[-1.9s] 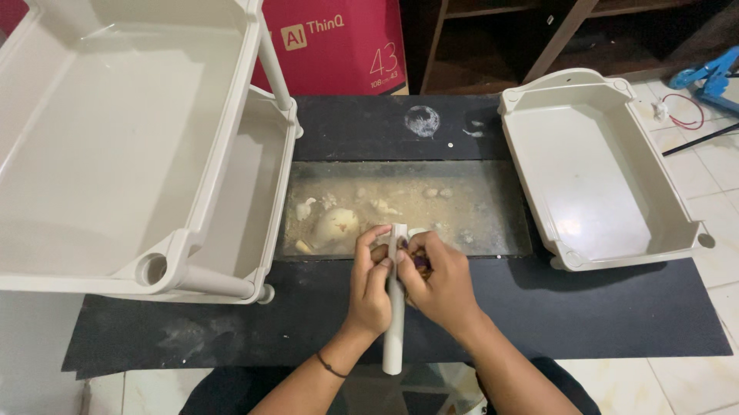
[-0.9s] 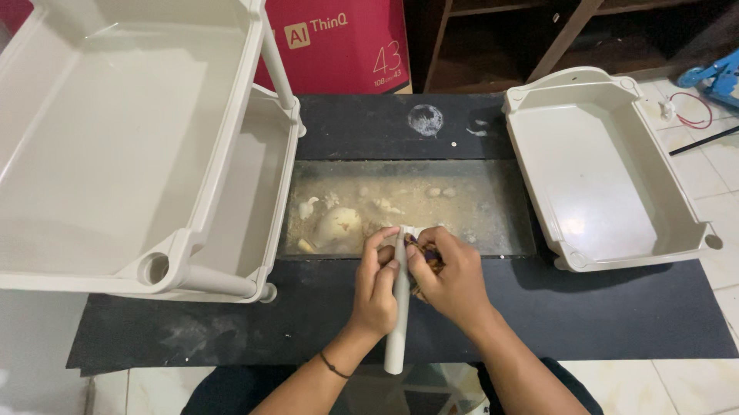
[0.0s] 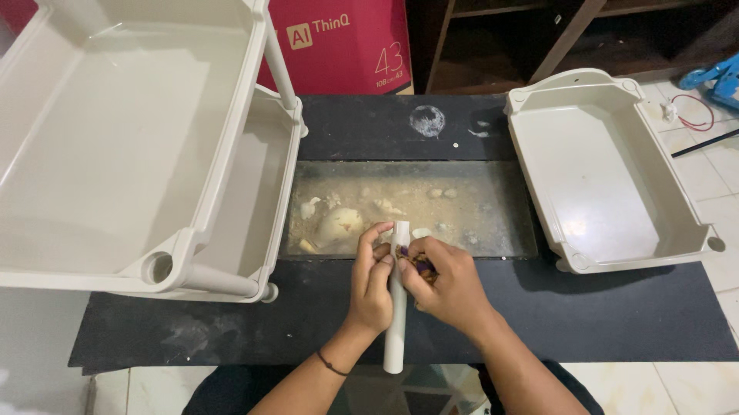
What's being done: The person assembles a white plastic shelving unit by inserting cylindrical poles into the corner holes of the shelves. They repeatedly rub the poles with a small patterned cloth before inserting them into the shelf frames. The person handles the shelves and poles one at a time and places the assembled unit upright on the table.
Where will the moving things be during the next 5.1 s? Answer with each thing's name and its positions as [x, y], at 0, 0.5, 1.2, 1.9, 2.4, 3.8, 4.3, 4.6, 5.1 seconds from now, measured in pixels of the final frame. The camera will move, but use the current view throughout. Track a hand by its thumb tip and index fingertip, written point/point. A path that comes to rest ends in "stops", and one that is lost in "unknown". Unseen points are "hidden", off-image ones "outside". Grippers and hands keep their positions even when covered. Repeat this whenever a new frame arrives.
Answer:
white plastic pole: [397, 297] [397, 296] [392, 277] [394, 281] [395, 279] stops
small patterned cloth: [420, 266] [427, 255] [417, 263] [420, 262] [421, 247] [416, 251] [410, 255] [409, 259] [414, 250]
left hand: [386, 258]/[390, 223] [389, 257]/[393, 224] [382, 248]/[382, 208] [385, 252]/[389, 211] [383, 246]/[384, 208] [384, 248]/[389, 209] [379, 253]/[383, 206] [381, 246]/[380, 206] [382, 249]/[386, 211]
right hand: [402, 262]/[412, 253] [410, 249]/[418, 245] [404, 255]/[410, 237] [403, 257]/[408, 248] [414, 249]/[415, 228] [404, 252]/[404, 227] [397, 257]/[399, 227] [401, 262]/[394, 238] [413, 250]/[404, 225]

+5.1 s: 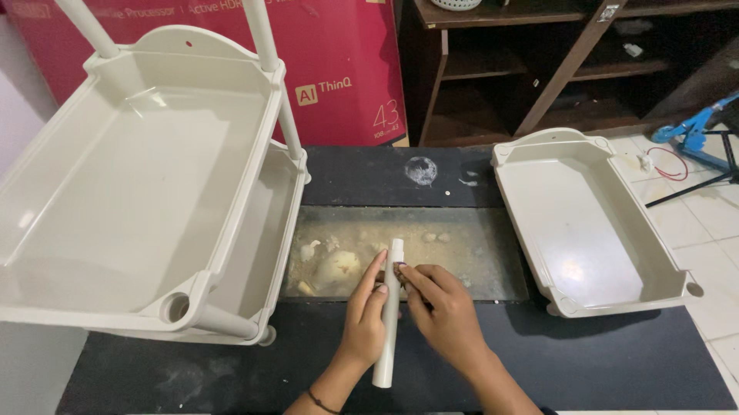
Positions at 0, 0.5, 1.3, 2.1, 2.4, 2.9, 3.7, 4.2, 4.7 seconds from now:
white plastic pole: [390, 314] [382, 304] [387, 300] [381, 298] [382, 299] [379, 291] [377, 271] stops
small patterned cloth: [411, 289] [402, 300] [411, 280] [404, 295] [404, 291] [401, 291] [403, 304] [405, 284] [401, 303]
left hand: [381, 288]/[385, 253] [371, 289]/[377, 247] [375, 280]/[378, 248] [370, 277]/[375, 246] [369, 278]/[377, 245] [366, 272]/[369, 241] [369, 271]/[370, 241] [372, 265]/[364, 242] [367, 264]/[377, 258]
right hand: [410, 289]/[402, 266] [397, 308]/[385, 279] [410, 296]/[392, 273] [400, 306]/[383, 285] [400, 303]/[381, 281] [394, 310]/[383, 285] [393, 319]/[372, 292] [404, 304]/[383, 277] [391, 321]/[370, 298]

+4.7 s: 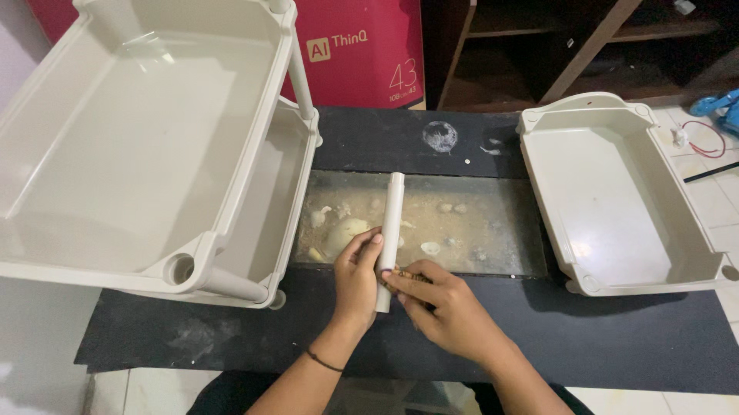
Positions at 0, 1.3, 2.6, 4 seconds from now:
right hand: [402, 297]/[381, 272] [408, 296]/[389, 275] [414, 306]/[397, 291] [409, 298]/[402, 280]

